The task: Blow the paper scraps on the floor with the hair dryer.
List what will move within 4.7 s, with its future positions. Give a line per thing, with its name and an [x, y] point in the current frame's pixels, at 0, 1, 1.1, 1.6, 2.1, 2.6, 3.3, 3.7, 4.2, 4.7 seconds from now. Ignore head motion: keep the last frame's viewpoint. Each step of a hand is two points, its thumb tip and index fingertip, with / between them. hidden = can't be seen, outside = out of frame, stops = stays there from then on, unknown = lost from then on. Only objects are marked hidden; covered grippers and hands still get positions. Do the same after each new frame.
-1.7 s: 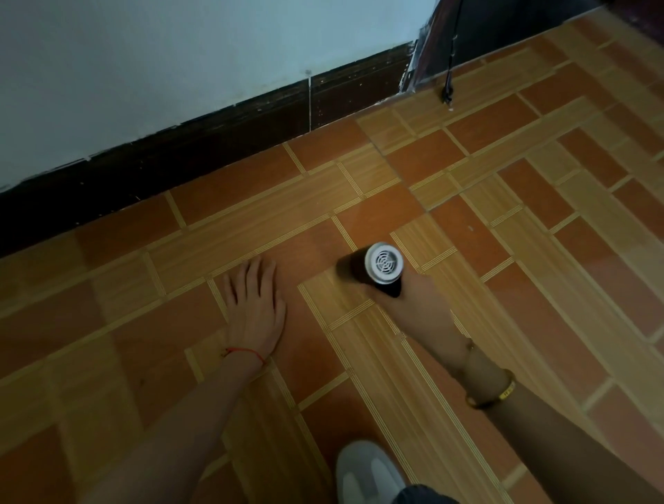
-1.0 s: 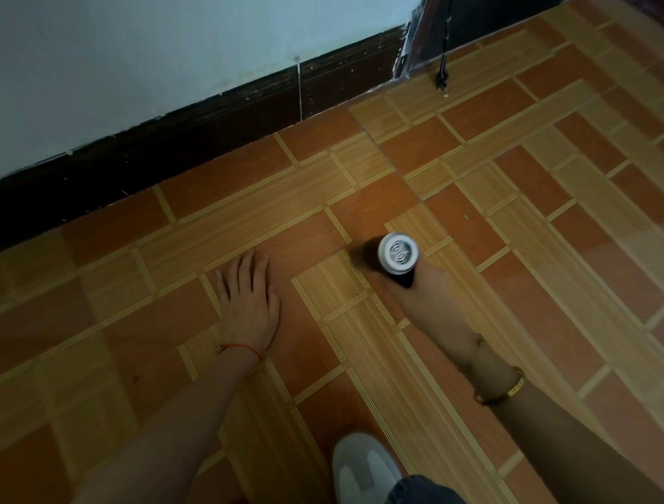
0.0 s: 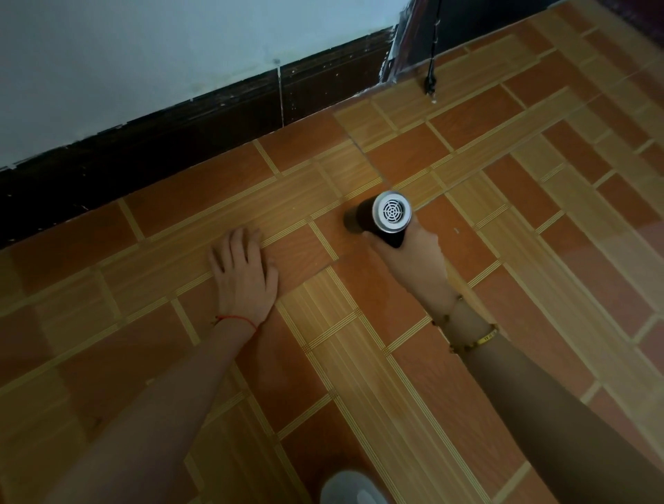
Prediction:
black handheld hair dryer: [381, 215] [331, 164] [340, 147] [276, 133] [262, 131] [219, 148] [153, 177] [94, 210] [51, 219] outside
left hand: [267, 260]/[254, 238] [267, 261]/[254, 233] [267, 261]/[255, 234] [267, 259]/[257, 231] [266, 258]/[257, 232] [164, 290]/[146, 269] [104, 334]/[87, 314] [76, 353]/[54, 337] [23, 398]/outside outside
right hand: [367, 230]/[394, 204] [316, 180]/[339, 156] [324, 162]/[351, 138] [262, 151]/[283, 119] [251, 152]/[270, 118] [208, 172]/[227, 135] [145, 200]/[161, 160] [88, 238]/[96, 190] [42, 248]/[58, 196] outside

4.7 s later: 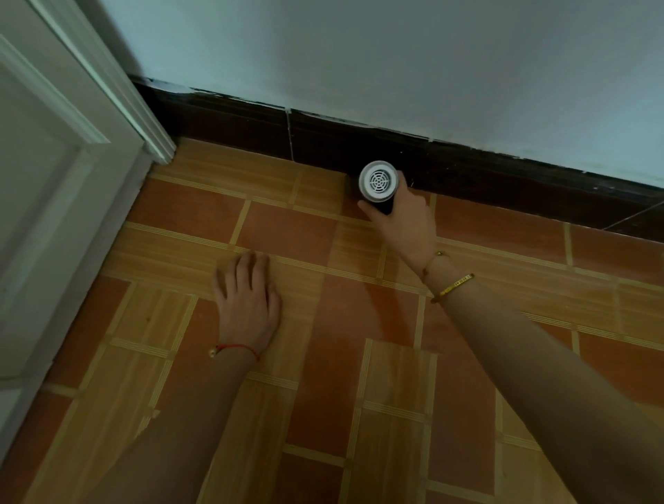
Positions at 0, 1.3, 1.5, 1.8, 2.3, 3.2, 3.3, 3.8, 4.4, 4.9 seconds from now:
black handheld hair dryer: [375, 184] [321, 167] [290, 159] [238, 154] [167, 186] [160, 186] [151, 199] [203, 149] [264, 214] [286, 262]
left hand: [269, 285]/[260, 261] [240, 285]/[231, 264] [217, 297]/[205, 275] [200, 304]/[185, 281] [203, 305]/[186, 280] [203, 305]/[187, 281] stops
right hand: [358, 199]/[385, 169] [307, 183]/[331, 155] [274, 178]/[297, 148] [222, 173]/[245, 142] [162, 211]/[171, 185] [149, 211]/[165, 180] [145, 222]/[157, 189] [196, 169]/[212, 134] [254, 237]/[271, 197] [279, 286]/[291, 238]

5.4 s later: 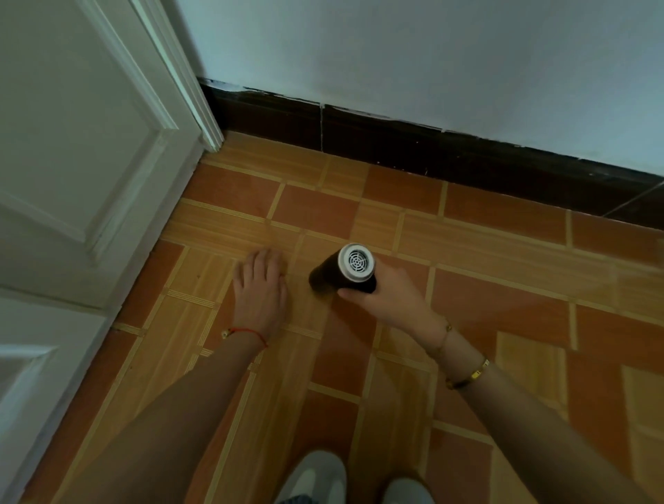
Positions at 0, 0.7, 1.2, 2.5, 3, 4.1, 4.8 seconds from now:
black handheld hair dryer: [345, 269] [417, 303] [478, 303] [532, 272] [534, 209] [538, 267] [559, 322]
left hand: [280, 279]/[275, 256] [337, 295]/[338, 270] [361, 297]/[365, 271] [411, 304]/[411, 280] [411, 304]/[411, 278] [412, 305]/[411, 280] [414, 308]/[411, 285]
right hand: [338, 290]/[349, 255] [410, 325]/[420, 294] [465, 319]/[490, 290] [513, 282]/[538, 263] [513, 217]/[544, 207] [519, 277]/[545, 258] [543, 333]/[566, 315]

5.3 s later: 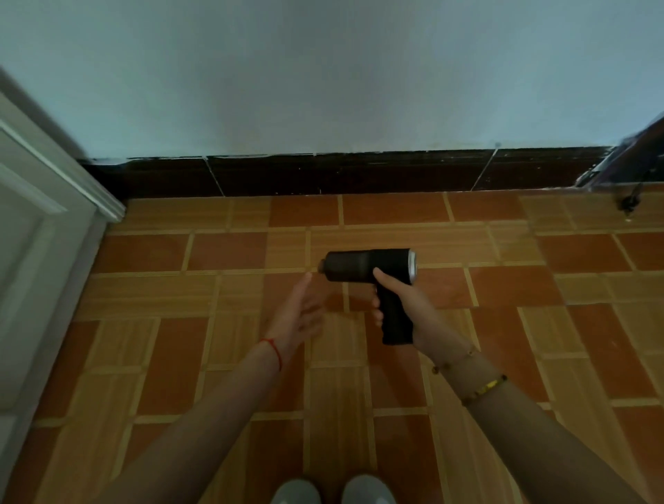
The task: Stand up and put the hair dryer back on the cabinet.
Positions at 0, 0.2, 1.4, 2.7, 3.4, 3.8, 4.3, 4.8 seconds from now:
black handheld hair dryer: [382, 272] [351, 275] [324, 287] hidden hidden hidden hidden hidden
left hand: [311, 273]/[310, 290] [308, 278]/[321, 283] [289, 286]/[294, 282] unknown
right hand: [370, 276]/[369, 291] [340, 281]/[340, 301] [316, 292]/[314, 313] unknown

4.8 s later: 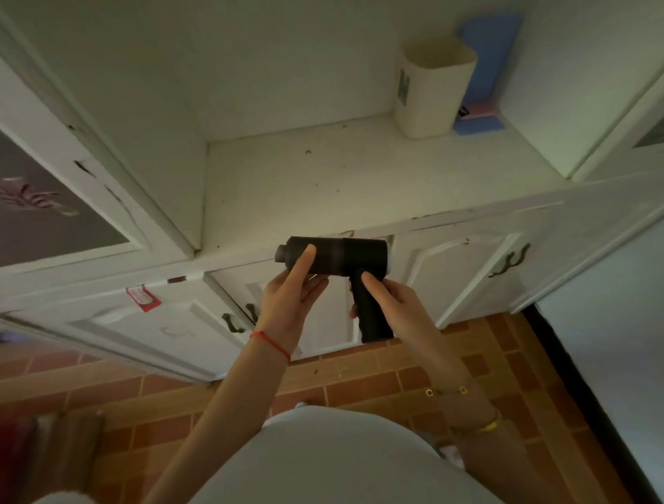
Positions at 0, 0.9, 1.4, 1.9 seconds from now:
black handheld hair dryer: [349, 262] [262, 181] [255, 131] [245, 129]
left hand: [312, 252]/[316, 260] [231, 180]/[234, 186] [234, 143]/[237, 154] [233, 153]/[220, 149]
right hand: [361, 276]/[352, 290] [277, 189]/[273, 208] [262, 131]/[275, 162] [256, 130]/[270, 141]

